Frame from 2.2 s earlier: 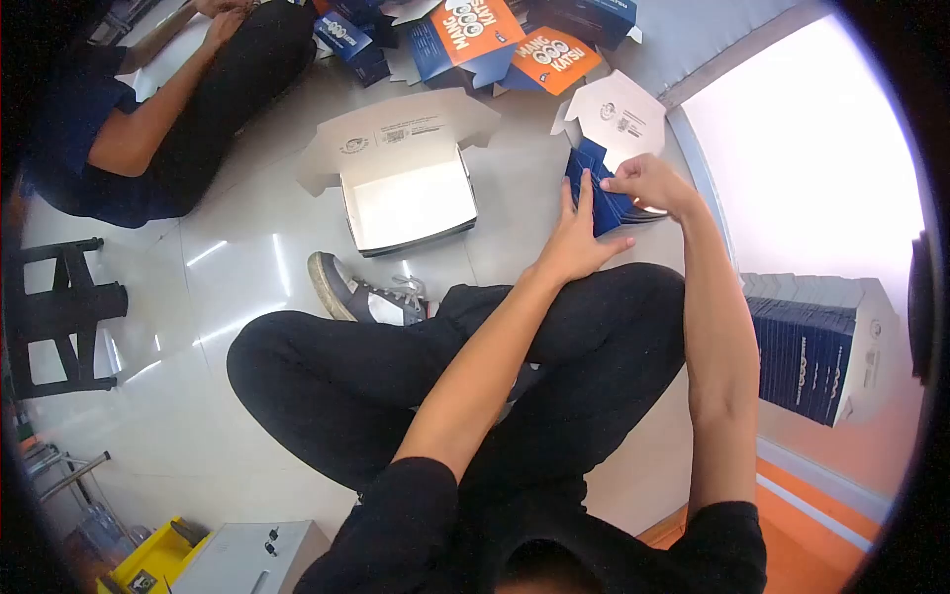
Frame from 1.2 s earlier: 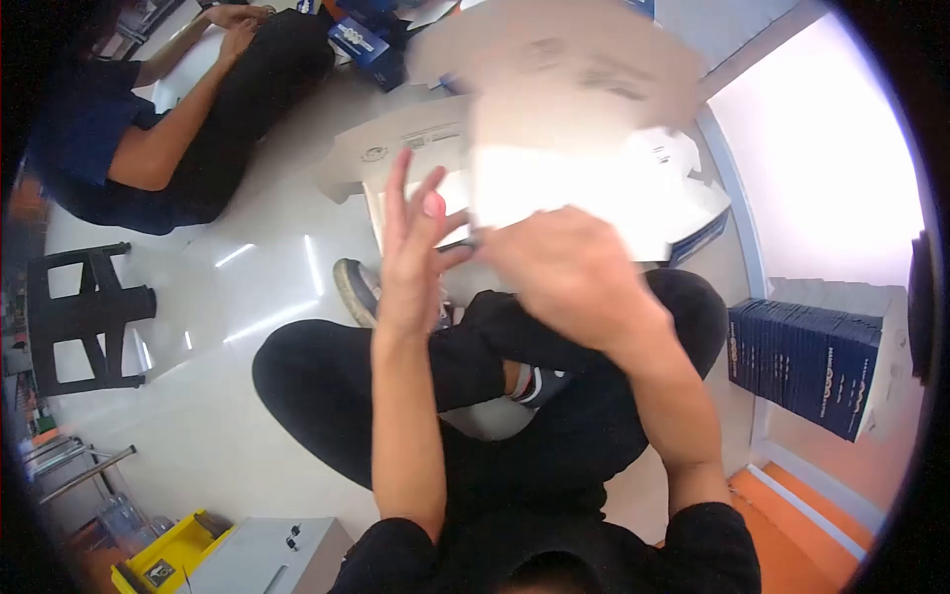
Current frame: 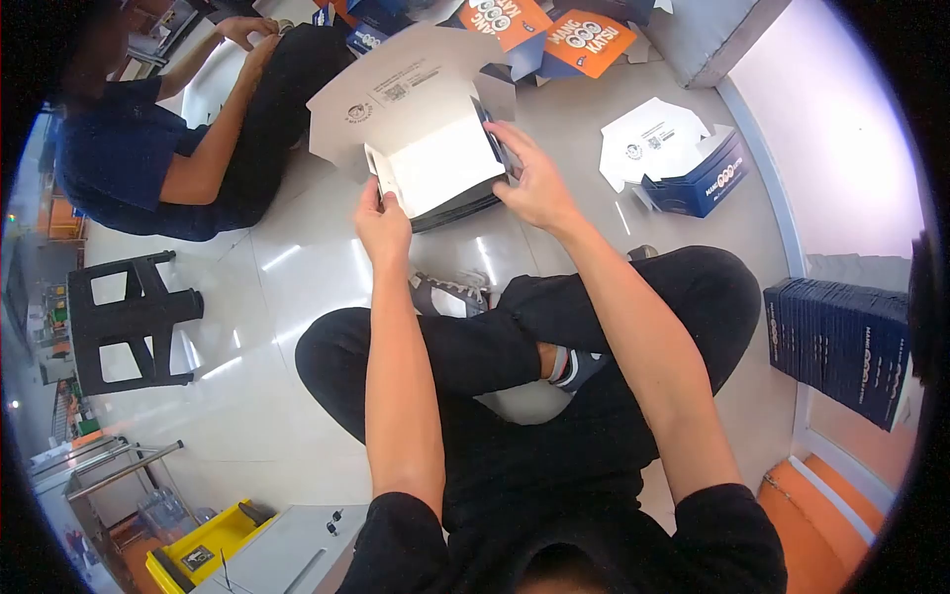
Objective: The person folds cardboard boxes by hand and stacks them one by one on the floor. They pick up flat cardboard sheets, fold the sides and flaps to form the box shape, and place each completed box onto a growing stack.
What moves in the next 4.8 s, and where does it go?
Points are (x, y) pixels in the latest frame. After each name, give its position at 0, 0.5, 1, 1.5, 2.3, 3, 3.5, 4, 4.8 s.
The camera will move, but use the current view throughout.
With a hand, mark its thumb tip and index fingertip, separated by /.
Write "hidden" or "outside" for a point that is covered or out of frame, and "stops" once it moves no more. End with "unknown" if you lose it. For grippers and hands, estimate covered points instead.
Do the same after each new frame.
blue and orange cardboard box with white inside: (423, 137) (414, 140) (407, 141) (407, 144) (416, 141) (407, 139) (406, 142) (401, 161) (414, 158)
left hand: (388, 189)/(376, 174) (399, 184)/(376, 145) (466, 188)/(474, 160) (464, 200)/(467, 181) (437, 127)/(439, 109) (448, 142)/(444, 128) (454, 148)/(449, 132) (329, 165)/(322, 168) (367, 175)/(363, 178)
right hand: (500, 181)/(489, 122) (494, 193)/(478, 142) (480, 177)/(475, 144) (484, 171)/(474, 147) (484, 178)/(467, 156) (470, 182)/(468, 164) (467, 179)/(465, 164) (452, 148)/(460, 147) (516, 132)/(527, 130)

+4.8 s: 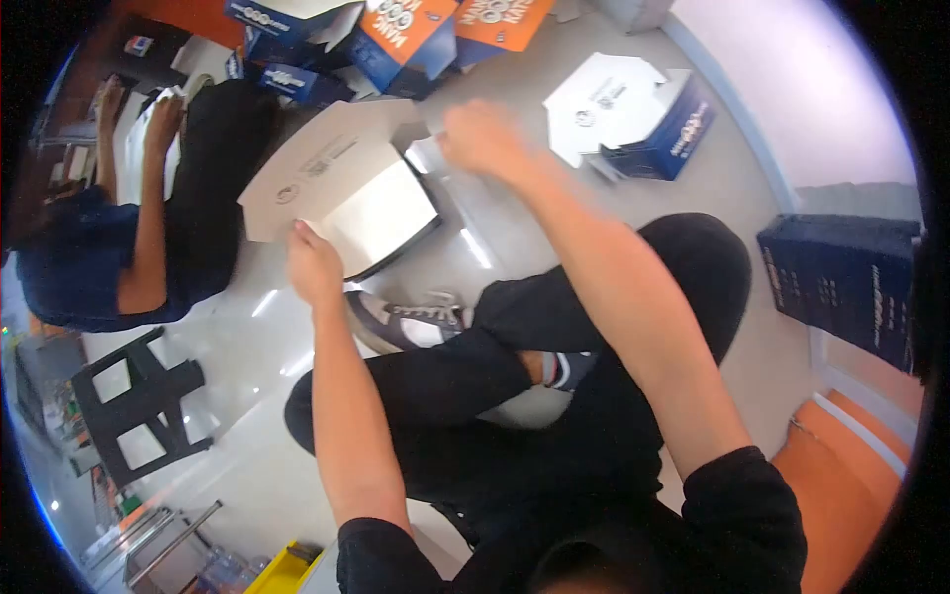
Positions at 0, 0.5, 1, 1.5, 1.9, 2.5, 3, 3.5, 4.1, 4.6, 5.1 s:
blue and orange cardboard box with white inside: (626, 114) (615, 112) (628, 70) (652, 71) (591, 94) (575, 105) outside (343, 184) (354, 168) stops
blue and orange cardboard box with white inside: hidden hidden hidden hidden hidden (623, 170) (649, 112) stops
blue and orange cardboard box with white inside: hidden hidden hidden hidden hidden (627, 212) (670, 156) stops
left hand: (307, 222)/(305, 224) (399, 223)/(381, 196) (425, 237)/(416, 222) (329, 268)/(336, 272) (554, 217)/(462, 144) (600, 213)/(504, 124) (577, 207)/(529, 164) (297, 248)/(300, 228) (273, 232)/(308, 230) (280, 250)/(297, 242) (302, 242)/(300, 239)
right hand: (443, 136)/(458, 129) (641, 113)/(629, 98) (624, 78)/(643, 76) (638, 83)/(642, 88) (608, 95)/(600, 72) (611, 118)/(604, 91) (664, 35)/(671, 15) (382, 242)/(370, 179) (431, 131)/(429, 115) (444, 132)/(430, 127) (437, 129)/(429, 120)

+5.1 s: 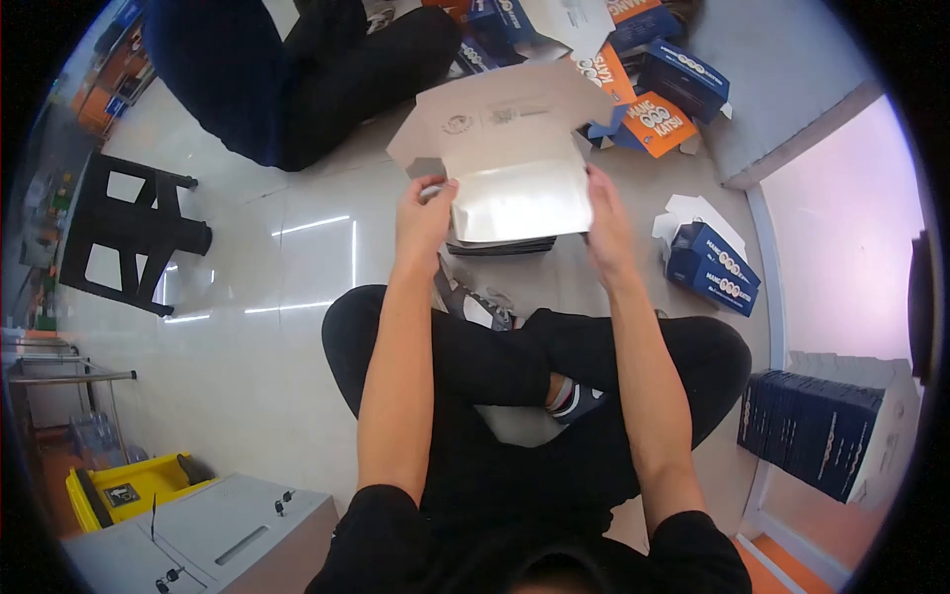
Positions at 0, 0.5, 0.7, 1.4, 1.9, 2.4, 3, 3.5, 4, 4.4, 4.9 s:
blue and orange cardboard box with white inside: (508, 160) (503, 166) (506, 166) (505, 174) (516, 176) (512, 175) (501, 181) (493, 182) (480, 164) stops
blue and orange cardboard box with white inside: (708, 247) (708, 247) (708, 247) (708, 247) (708, 247) (708, 247) (708, 247) (708, 247) (725, 225) (539, 146) (510, 162)
left hand: (456, 179)/(446, 178) (453, 180)/(444, 174) (457, 188)/(448, 184) (560, 238)/(564, 193) (553, 236)/(554, 214) (547, 250)/(550, 224) (444, 184)/(426, 169) (443, 201)/(428, 188) (444, 189)/(411, 175) (504, 182)/(483, 147) (457, 198)/(448, 185)
right hand: (601, 173)/(586, 165) (565, 174)/(567, 172) (572, 178)/(575, 174) (565, 190)/(541, 200) (571, 216)/(568, 203) (557, 226)/(555, 221) (550, 209)/(561, 194) (588, 199)/(594, 195) (749, 229)/(748, 221) (536, 271)/(520, 253) (553, 256)/(567, 190)

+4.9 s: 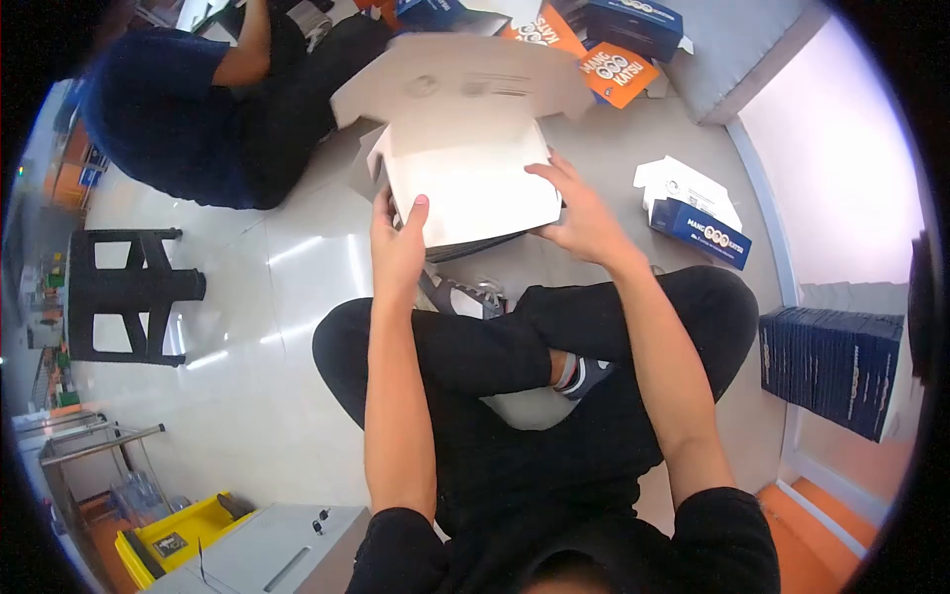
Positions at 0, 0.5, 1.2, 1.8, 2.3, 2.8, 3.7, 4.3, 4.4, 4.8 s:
blue and orange cardboard box with white inside: (468, 146) (514, 168) (485, 185) (454, 146) (446, 162) (456, 144) (457, 145) (470, 145) (476, 147) (472, 153)
left hand: (415, 197)/(407, 185) (455, 222)/(417, 171) (420, 209)/(386, 159) (411, 199)/(413, 192) (399, 205)/(388, 202) (524, 157)/(492, 125) (514, 169)/(507, 146) (521, 172)/(512, 144) (533, 183)/(507, 145) (527, 176)/(505, 148)
right hand: (527, 233)/(527, 163) (470, 208)/(494, 217) (508, 209)/(513, 191) (507, 217)/(516, 112) (500, 219)/(510, 134) (508, 217)/(518, 136) (513, 170)/(500, 148) (519, 179)/(517, 171) (525, 188)/(521, 180) (529, 179)/(524, 164)

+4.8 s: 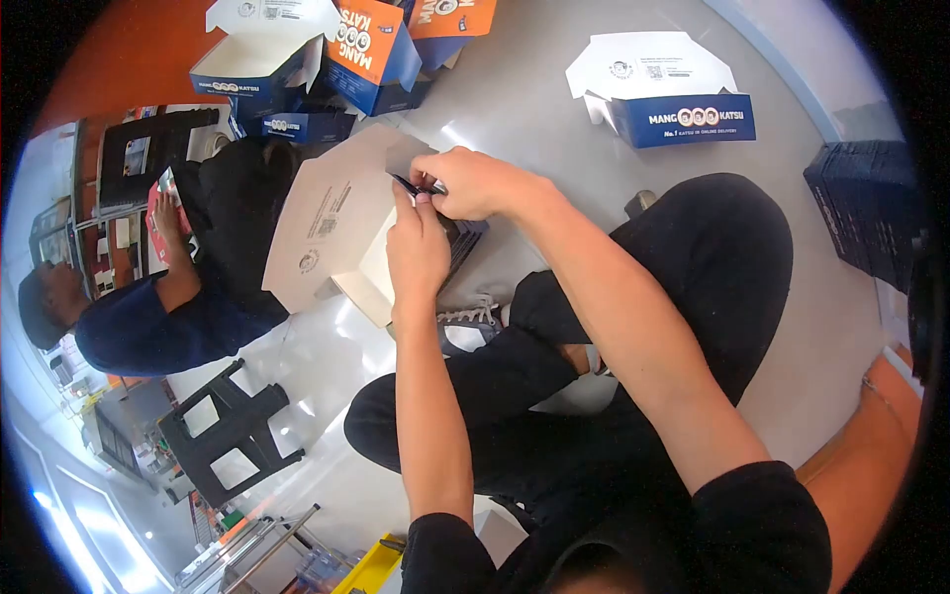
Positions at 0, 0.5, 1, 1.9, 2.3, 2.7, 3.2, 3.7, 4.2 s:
blue and orange cardboard box with white inside: (356, 223) (359, 222) (363, 225) (314, 255) (314, 255) (314, 255) (314, 255) (314, 255) hidden
blue and orange cardboard box with white inside: (667, 95) (667, 95) (667, 95) (397, 148) (393, 194) (422, 211) (479, 233) (482, 229) (347, 194)
left hand: (428, 195)/(394, 177) (424, 198)/(406, 179) (344, 282)/(327, 272) (298, 302)/(300, 273) (317, 294)/(347, 283) (347, 302)/(366, 294) (380, 296)/(402, 282) (413, 300)/(407, 285) (289, 279)/(310, 265)
right hand: (433, 197)/(422, 181) (419, 187)/(417, 177) (411, 193)/(407, 177) (473, 296)/(437, 304) (470, 329)/(448, 324) (431, 181)/(444, 109) (458, 148)/(478, 147) (469, 136)/(476, 135) (361, 140)/(397, 121)

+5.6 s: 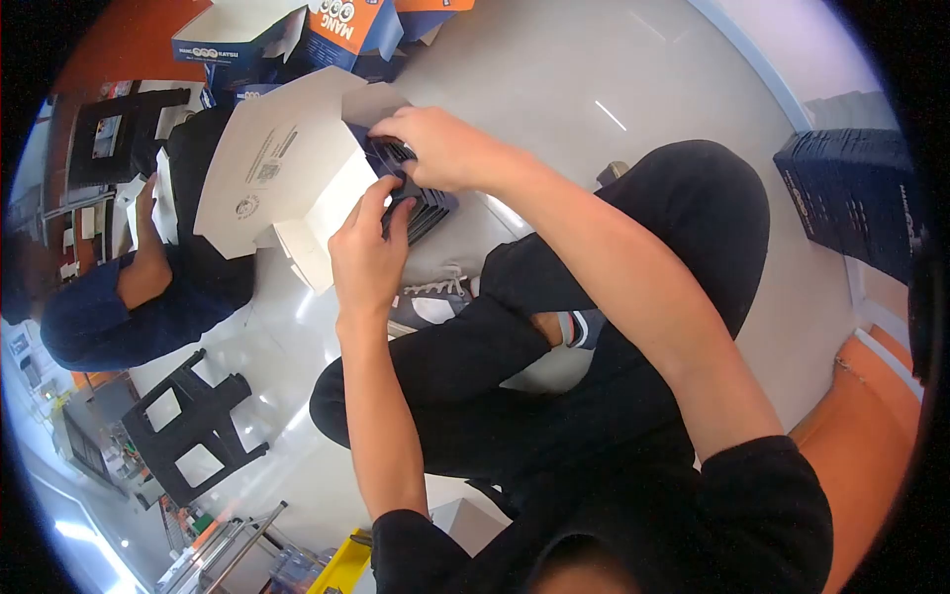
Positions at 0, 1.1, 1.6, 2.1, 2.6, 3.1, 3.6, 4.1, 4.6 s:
blue and orange cardboard box with white inside: (309, 178) (298, 187) (306, 177) (307, 183) (314, 189) (323, 189) (339, 179) (353, 173) hidden
blue and orange cardboard box with white inside: outside outside outside outside outside outside outside (39, 174) (248, 238)
left hand: (407, 201)/(396, 179) (386, 207)/(383, 184) (390, 208)/(387, 181) (398, 214)/(381, 179) (281, 242)/(273, 243) (290, 245)/(275, 236) (305, 242)/(291, 228) (319, 230)/(303, 215) (271, 243)/(291, 228)
right hand: (405, 161)/(379, 131) (401, 175)/(375, 148) (402, 171)/(384, 158) (408, 191)/(392, 177) (370, 157)/(394, 157) outside outside (450, 149)/(440, 118) (425, 202)/(400, 207)

